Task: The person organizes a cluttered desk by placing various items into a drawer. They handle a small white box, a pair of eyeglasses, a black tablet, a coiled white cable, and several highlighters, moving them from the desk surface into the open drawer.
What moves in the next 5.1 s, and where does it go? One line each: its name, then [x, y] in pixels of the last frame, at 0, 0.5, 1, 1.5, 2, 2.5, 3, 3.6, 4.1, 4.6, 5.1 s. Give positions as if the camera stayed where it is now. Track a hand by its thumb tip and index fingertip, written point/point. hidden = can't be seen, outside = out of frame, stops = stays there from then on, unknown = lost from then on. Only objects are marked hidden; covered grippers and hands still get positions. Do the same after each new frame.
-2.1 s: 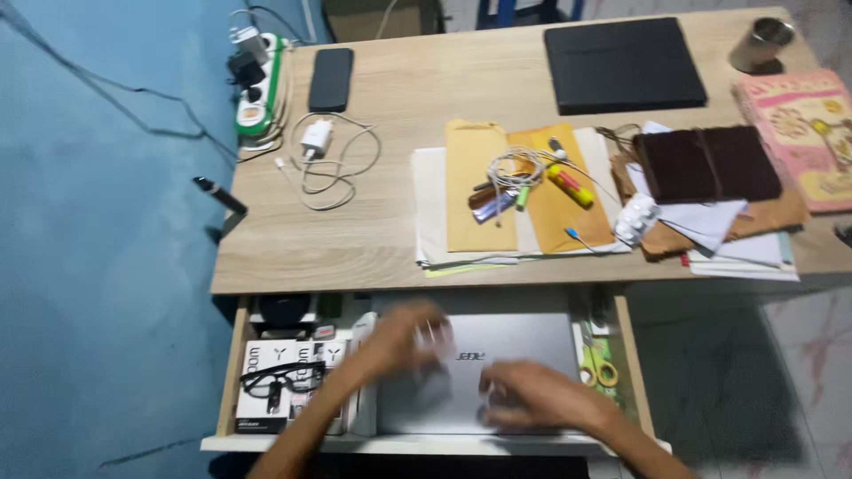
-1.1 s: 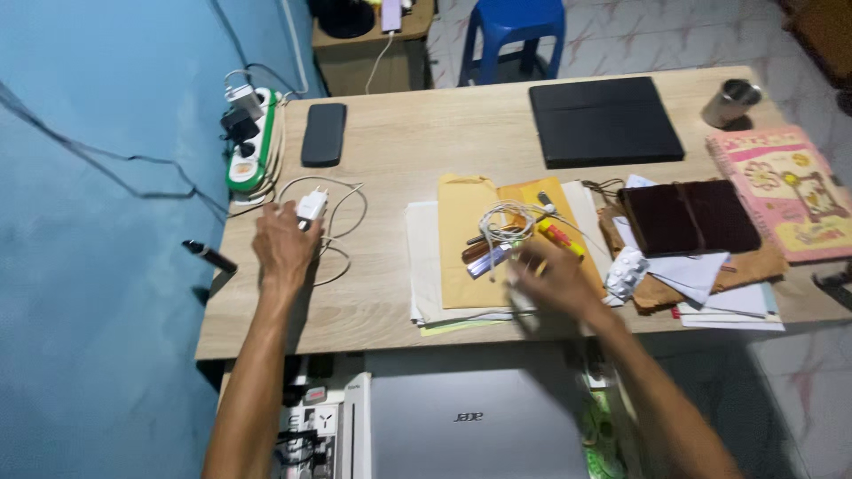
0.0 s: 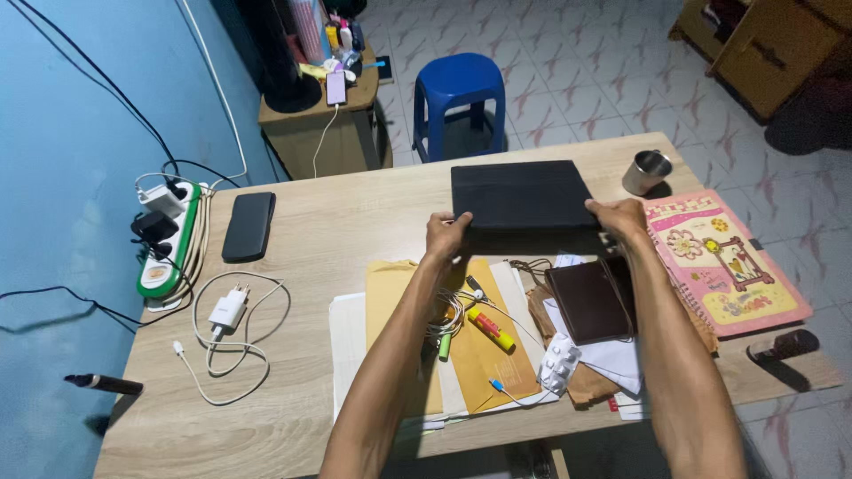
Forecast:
black tablet in a case: [522, 198] [490, 209] outside outside outside outside stops
dark smartphone: [249, 226] [249, 226] [249, 226] [249, 226] [249, 226] [249, 226] [249, 226] [257, 214] [293, 354] outside outside
left hand: [470, 214]/[456, 219] [404, 265]/[389, 205] outside/[302, 470] outside outside outside/[286, 465] [253, 267]/[219, 246] [280, 244]/[228, 221] [314, 411]/[255, 353] outside outside
right hand: [588, 203]/[597, 213] [575, 243]/[576, 217] outside/[521, 429] outside outside outside/[424, 459] [320, 305]/[321, 285] [346, 278]/[347, 263] [337, 339]/[338, 301] outside/[326, 465] outside

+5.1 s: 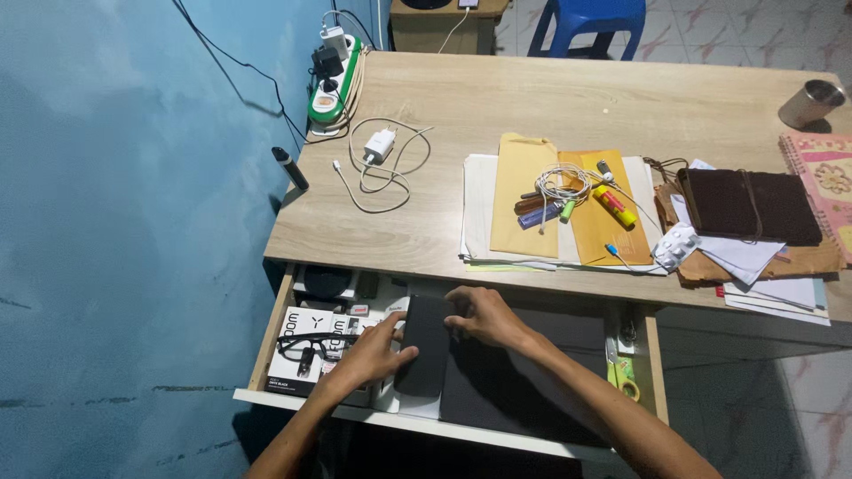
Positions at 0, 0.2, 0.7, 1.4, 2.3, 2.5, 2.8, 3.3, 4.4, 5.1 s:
dark smartphone: [425, 346] [426, 343] [422, 362] [430, 318] [430, 318] [430, 318] hidden hidden hidden hidden
wide white-fronted desk drawer: [459, 359] [459, 359] [459, 359] [450, 358] [447, 346] [453, 340] [455, 313] hidden hidden hidden
left hand: [416, 354]/[407, 317] [412, 352]/[406, 327] [399, 334]/[401, 300] [437, 447]/[471, 348] [445, 430]/[475, 343] [449, 405]/[477, 317] [458, 343]/[480, 273] [443, 284]/[467, 260] [588, 316]/[590, 304] [654, 440]/[684, 431]
right hand: [447, 322]/[449, 300] [450, 319]/[453, 300] [445, 333]/[444, 318] [509, 446]/[487, 348] [516, 439]/[486, 336] [516, 417]/[490, 318] [515, 355]/[505, 271] [524, 279]/[514, 232] [725, 317]/[702, 319] [739, 454]/outside

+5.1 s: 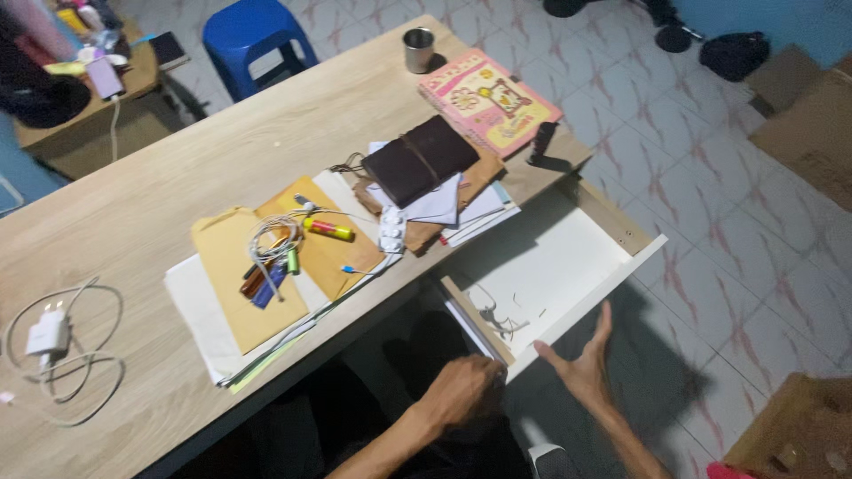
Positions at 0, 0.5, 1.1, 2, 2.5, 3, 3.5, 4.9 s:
coiled white cable with blue plug: [276, 239] [276, 239] [276, 239] [280, 234] [281, 232] [251, 193] [257, 171] [312, 186]
left hand: [489, 390]/[500, 365] [522, 439]/[507, 417] [491, 335]/[504, 316] [284, 259]/[279, 241] [275, 245]/[270, 242] [234, 200]/[234, 195] [227, 159]/[228, 149] [287, 188]/[294, 178]
right hand: [538, 350]/[600, 306] [544, 364]/[550, 347] [524, 333]/[521, 323] [376, 271]/[374, 266] [365, 262]/[362, 257] [262, 205]/[252, 168] [296, 200]/[291, 172] [339, 178]/[325, 171]

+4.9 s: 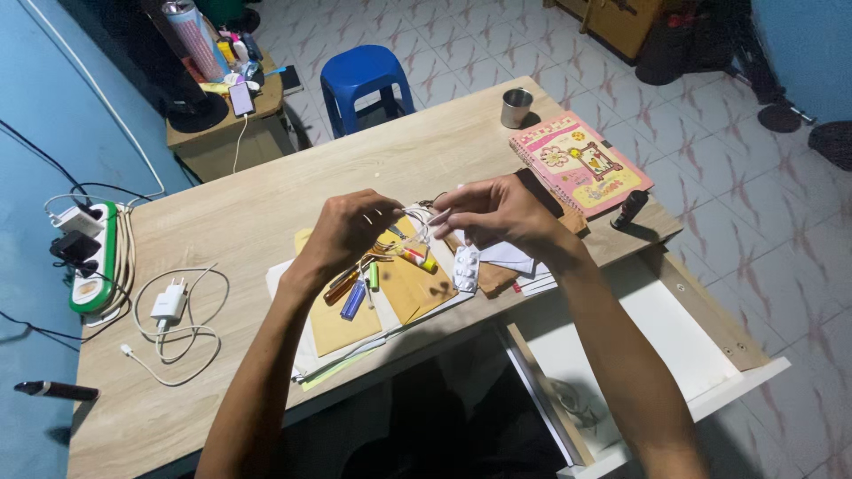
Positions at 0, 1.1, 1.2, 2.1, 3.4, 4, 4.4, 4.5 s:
coiled white cable with blue plug: [418, 221] [469, 233] [473, 234] [517, 264] [582, 389] [591, 410] stops
left hand: [395, 219]/[402, 211] [451, 218]/[462, 222] [457, 221]/[467, 222] [496, 246]/[511, 245] [568, 363]/[568, 351] [567, 390]/[576, 382] [559, 388]/[571, 374] [558, 380]/[573, 372]
right hand: [447, 219]/[434, 211] [467, 252]/[474, 247] [462, 262]/[470, 254] [525, 311]/[524, 303] [611, 377]/[615, 386] [614, 396]/[605, 393] [606, 401]/[602, 374] [615, 395]/[618, 369]

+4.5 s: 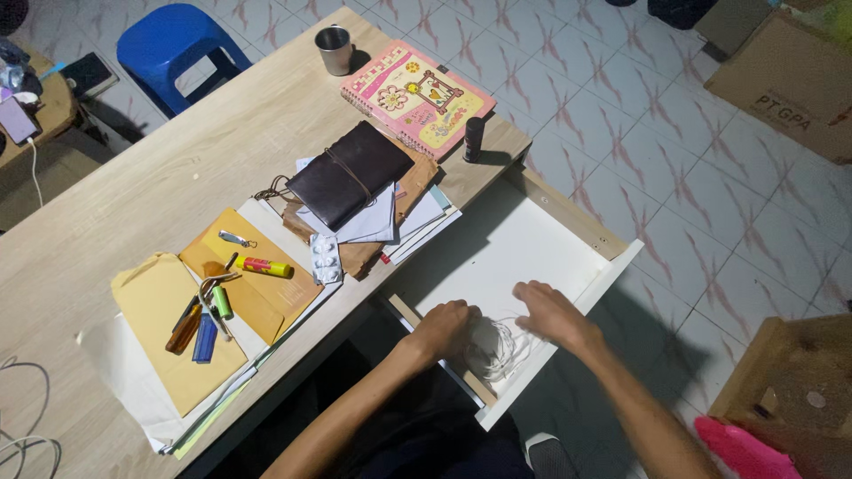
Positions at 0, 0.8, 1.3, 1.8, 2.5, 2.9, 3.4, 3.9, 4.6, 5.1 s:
left hand: [464, 330]/[477, 318] [471, 337]/[481, 324] [466, 337]/[479, 318] [469, 336]/[480, 318] [472, 357]/[483, 323] [476, 356]/[485, 327] [440, 310]/[440, 300] [281, 300]/[279, 291] [215, 325]/[204, 322] [231, 298]/[216, 301]
right hand: [517, 325]/[516, 299] [516, 321]/[518, 318] [532, 320]/[530, 319] [515, 346]/[518, 328] [510, 374]/[504, 367] [512, 342]/[512, 333] [455, 293]/[463, 294] [315, 287]/[311, 273] [253, 312]/[242, 275] [258, 307]/[251, 271]

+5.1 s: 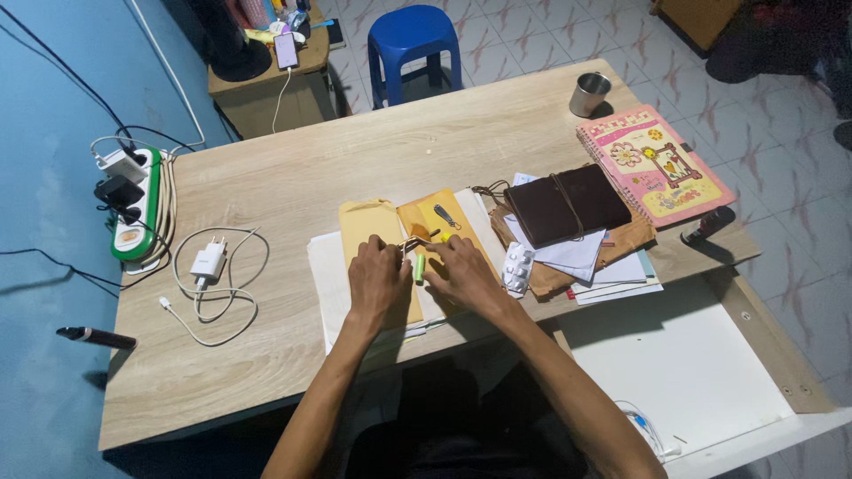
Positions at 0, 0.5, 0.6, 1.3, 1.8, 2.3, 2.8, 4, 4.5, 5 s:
short white cable: [410, 247] [450, 248] [512, 278] [626, 439] hidden hidden hidden hidden hidden hidden
yellow and red glue stick: [446, 238] [446, 238] [446, 238] [446, 238] [446, 238] [452, 247] [445, 256] [768, 420] [783, 424] [783, 424]
small green highlighter: [419, 269] [419, 269] [419, 269] [419, 269] [419, 269] [419, 269] [419, 269] [728, 385] [767, 398] [779, 403]
left hand: [408, 262]/[395, 259] [448, 261]/[445, 251] [498, 286]/[495, 276] [610, 385]/[610, 375] [531, 332]/[532, 321] [385, 280]/[383, 260] [371, 272]/[368, 260] [701, 390]/[693, 382] [742, 408]/[734, 402] [714, 381]/[727, 376]
right hand: [424, 280]/[430, 248] [485, 267]/[487, 232] [508, 288]/[507, 259] [626, 444]/[628, 448] [570, 358]/[577, 354] [459, 266]/[462, 242] [456, 270]/[457, 252] [777, 413]/[758, 404] [842, 430]/[792, 386] [769, 372]/[753, 352]

